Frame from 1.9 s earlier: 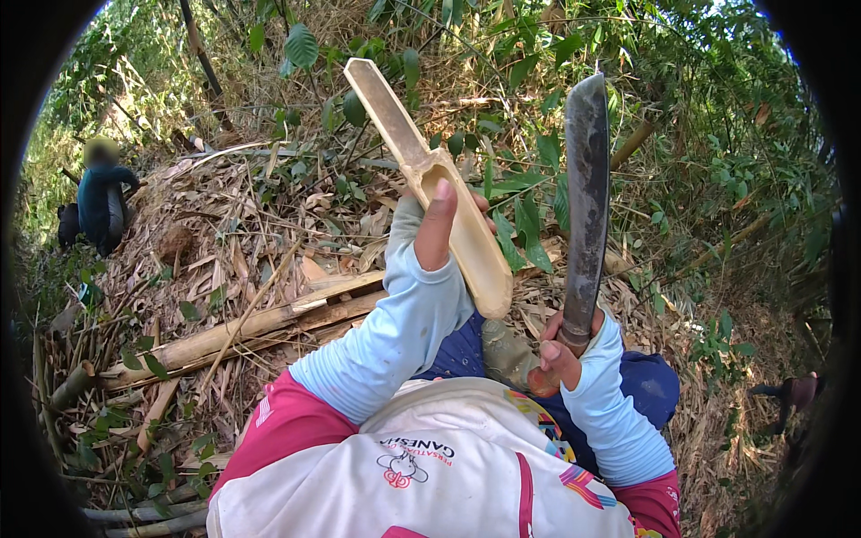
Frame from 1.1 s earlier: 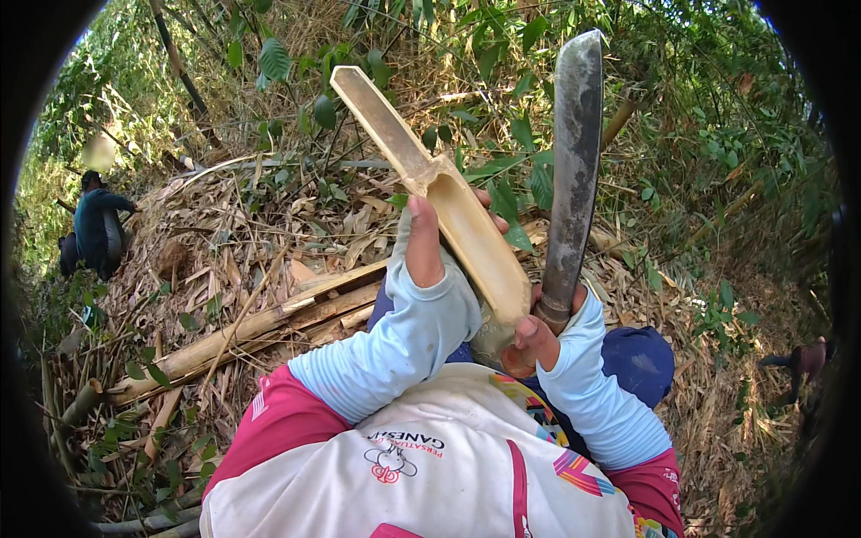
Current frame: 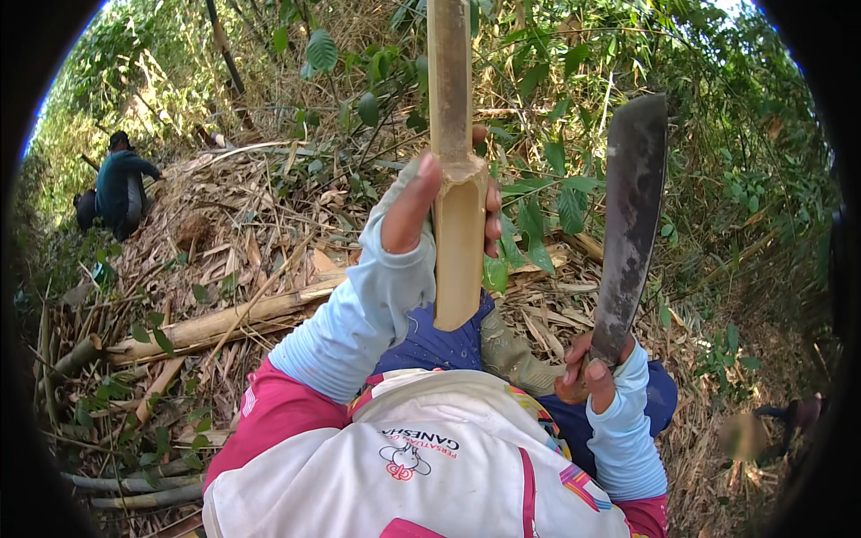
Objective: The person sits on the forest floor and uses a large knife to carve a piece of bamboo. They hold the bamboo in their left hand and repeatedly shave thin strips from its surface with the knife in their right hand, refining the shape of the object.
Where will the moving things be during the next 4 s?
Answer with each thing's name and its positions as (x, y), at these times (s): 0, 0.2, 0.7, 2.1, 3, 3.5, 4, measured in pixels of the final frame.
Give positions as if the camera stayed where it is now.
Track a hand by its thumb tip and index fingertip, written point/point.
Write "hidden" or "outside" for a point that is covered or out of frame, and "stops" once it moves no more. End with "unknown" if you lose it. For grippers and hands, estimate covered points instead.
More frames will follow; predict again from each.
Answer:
carved bamboo scoop: (457, 175) (436, 190) (436, 246) (438, 254) (431, 254) stops
large knife with wooden handle: (626, 256) (584, 290) (510, 304) (498, 311) (491, 324) (495, 317) (494, 316)
left hand: (426, 156)/(483, 144) (428, 151)/(462, 148) (439, 189)/(453, 195) (441, 159)/(461, 189) (424, 158)/(447, 186) stops
right hand: (594, 362)/(580, 353) (578, 371)/(575, 359) (551, 341)/(549, 331) (529, 347)/(535, 339) (523, 364)/(529, 356) stops

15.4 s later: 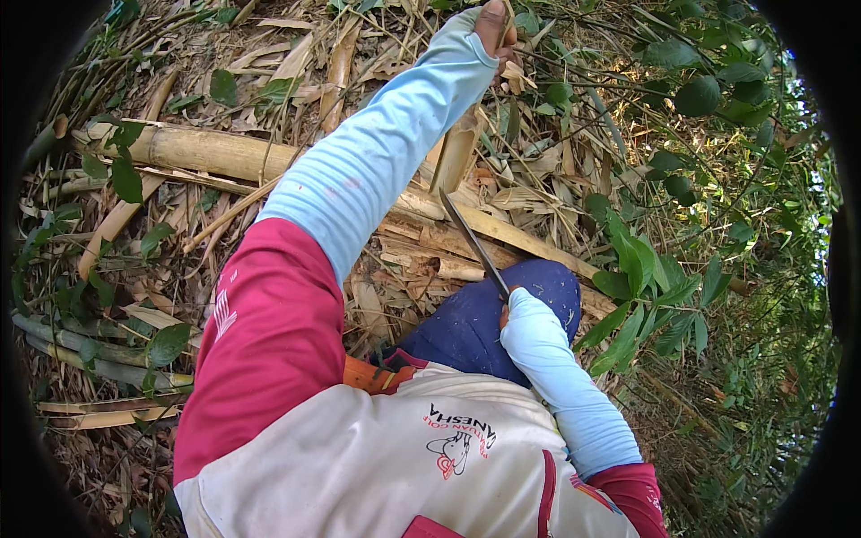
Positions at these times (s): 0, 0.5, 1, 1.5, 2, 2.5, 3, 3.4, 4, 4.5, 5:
carved bamboo scoop: hidden hidden (487, 124) (489, 131) (472, 121) (478, 120) (472, 115) (472, 118) (438, 103) (490, 98) (675, 343)
large knife with wooden handle: (483, 257) (510, 221) (502, 225) (498, 236) (487, 257) (496, 231) (491, 242) (491, 229) (499, 250) (624, 290) (714, 408)
right hand: (512, 313)/(515, 304) (530, 283)/(532, 269) (522, 285)/(525, 277) (519, 295)/(521, 285) (516, 310)/(516, 303) (518, 293)/(518, 285) (515, 304)/(516, 293) (514, 295)/(515, 289) (519, 304)/(521, 291) (575, 324)/(590, 308) (681, 420)/(689, 385)

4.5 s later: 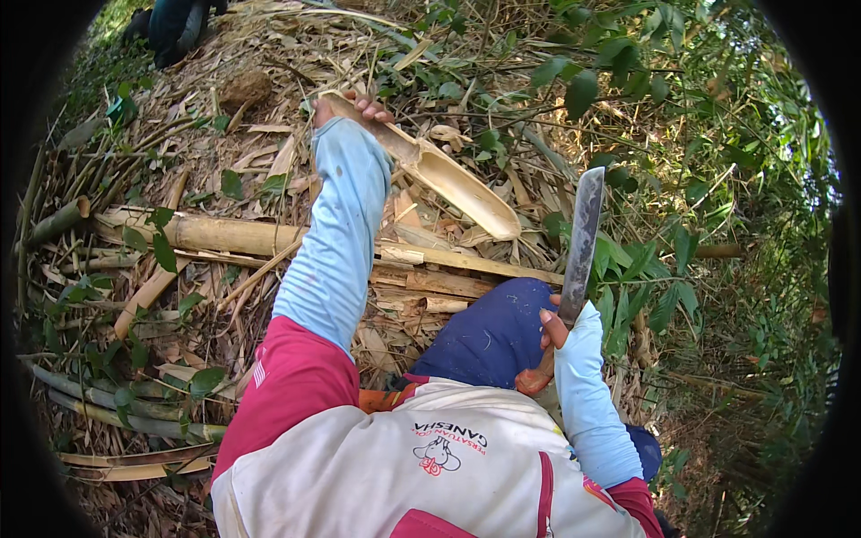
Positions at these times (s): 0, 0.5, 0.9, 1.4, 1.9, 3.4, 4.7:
carved bamboo scoop: (424, 160) (598, 274) (701, 368) (667, 454) (683, 444) (687, 455) (694, 457)
large knife with wooden handle: (577, 273) (695, 331) (755, 391) (743, 415) (731, 437) (660, 453) (581, 488)
left hand: (313, 98)/(345, 93) (441, 150)/(495, 151) (623, 309)/(648, 312) (661, 482)/(662, 436) (676, 472)/(691, 424) (648, 514)/(701, 412) (657, 526)/(693, 424)
right hand: (543, 314)/(555, 300) (660, 350)/(661, 324) (739, 392)/(746, 368) (727, 425)/(738, 401) (721, 442)/(731, 420) (584, 526)/(638, 502) outside/(604, 523)

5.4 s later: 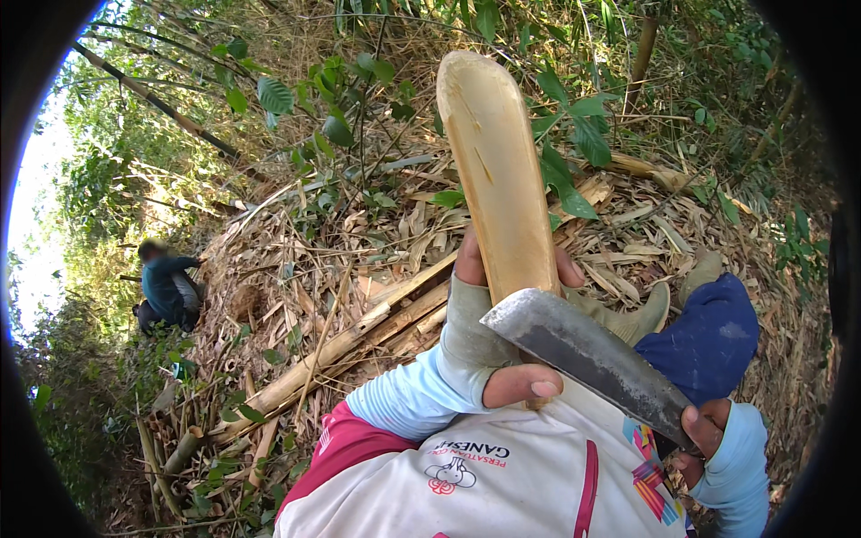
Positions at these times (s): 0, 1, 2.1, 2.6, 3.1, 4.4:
carved bamboo scoop: (518, 249) (530, 253) (460, 253) (462, 258) (472, 259) (411, 254)
large knife with wooden handle: (622, 378) (624, 391) (564, 378) (602, 391) (611, 403) (589, 389)
left hand: (559, 403)/(501, 200) (551, 400)/(525, 228) (471, 347)/(486, 259) (495, 381)/(500, 261) (493, 401)/(504, 245) (477, 382)/(412, 223)
right hand: (681, 459)/(691, 406) (698, 482)/(703, 425) (622, 463)/(625, 405) (680, 473)/(698, 405) (704, 492)/(736, 416) (667, 502)/(702, 419)

